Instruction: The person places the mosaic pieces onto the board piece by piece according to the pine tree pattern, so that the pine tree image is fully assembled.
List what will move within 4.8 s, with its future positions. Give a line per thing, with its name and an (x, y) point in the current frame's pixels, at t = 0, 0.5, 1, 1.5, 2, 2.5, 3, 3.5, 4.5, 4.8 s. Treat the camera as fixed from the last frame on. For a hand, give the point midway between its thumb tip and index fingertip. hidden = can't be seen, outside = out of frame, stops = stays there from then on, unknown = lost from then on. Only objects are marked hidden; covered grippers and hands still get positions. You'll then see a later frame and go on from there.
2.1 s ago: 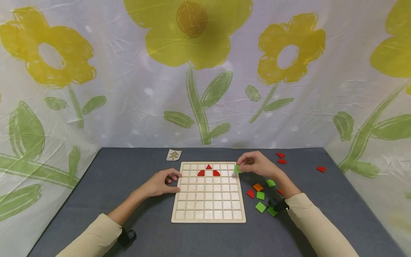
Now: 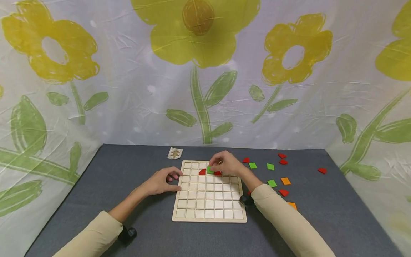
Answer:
right hand: (206, 168) (205, 169) (205, 169) (206, 167) (212, 165) (224, 166) (241, 172) (250, 178) (253, 187) (252, 187)

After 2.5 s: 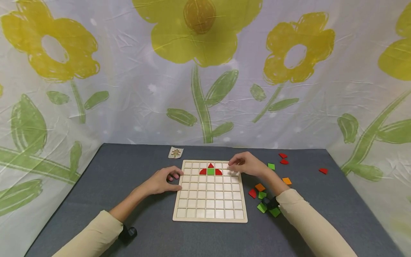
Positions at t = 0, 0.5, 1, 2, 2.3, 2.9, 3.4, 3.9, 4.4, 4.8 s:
orange square tile: (260, 187) (260, 187) (260, 187) (260, 186) (260, 186) (261, 186) (259, 186) (256, 183) (248, 178) (242, 176)
right hand: (225, 166) (242, 172) (251, 178) (253, 187) (253, 187) (253, 187) (253, 185) (250, 181) (242, 176) (236, 174)

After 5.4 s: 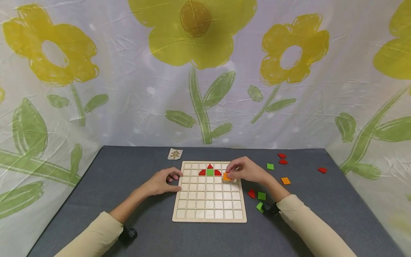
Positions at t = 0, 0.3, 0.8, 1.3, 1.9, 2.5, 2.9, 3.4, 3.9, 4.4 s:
orange square tile: (227, 177) (218, 177) (212, 179) stops
right hand: (222, 174) (214, 175) (208, 176) (207, 176) (206, 176) (214, 174) (227, 176) (241, 180) (249, 185) (255, 192)

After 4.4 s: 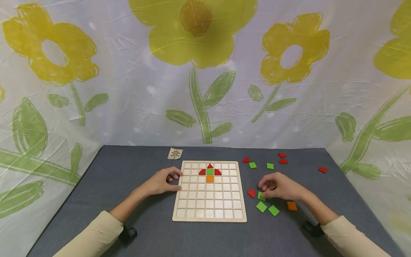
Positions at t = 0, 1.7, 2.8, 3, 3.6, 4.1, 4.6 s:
green square tile: (261, 196) (261, 186) (246, 179) (240, 177) (225, 174) (213, 176) (205, 178)
right hand: (255, 192) (255, 186) (240, 176) (236, 175) (219, 172) (208, 173) (200, 175)

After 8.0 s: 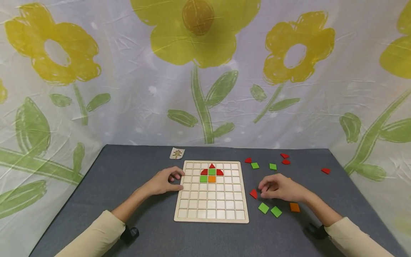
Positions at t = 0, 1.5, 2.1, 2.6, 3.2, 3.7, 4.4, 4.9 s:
green square tile: (264, 208) (264, 207) (265, 207) (263, 203) (257, 194) (252, 189) (243, 184) (232, 179)
right hand: (255, 192) (257, 208) (257, 209) (254, 204) (249, 194) (246, 187) (238, 183) (228, 176)

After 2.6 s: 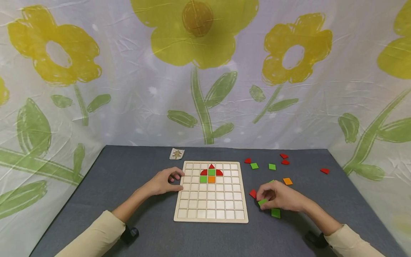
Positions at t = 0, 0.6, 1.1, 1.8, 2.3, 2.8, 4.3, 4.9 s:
green square tile: (263, 203) (256, 194) (251, 189) (242, 185) (232, 179) (221, 179) stops
right hand: (254, 204) (249, 194) (246, 187) (238, 183) (227, 177) (217, 176) (222, 177) (237, 179)

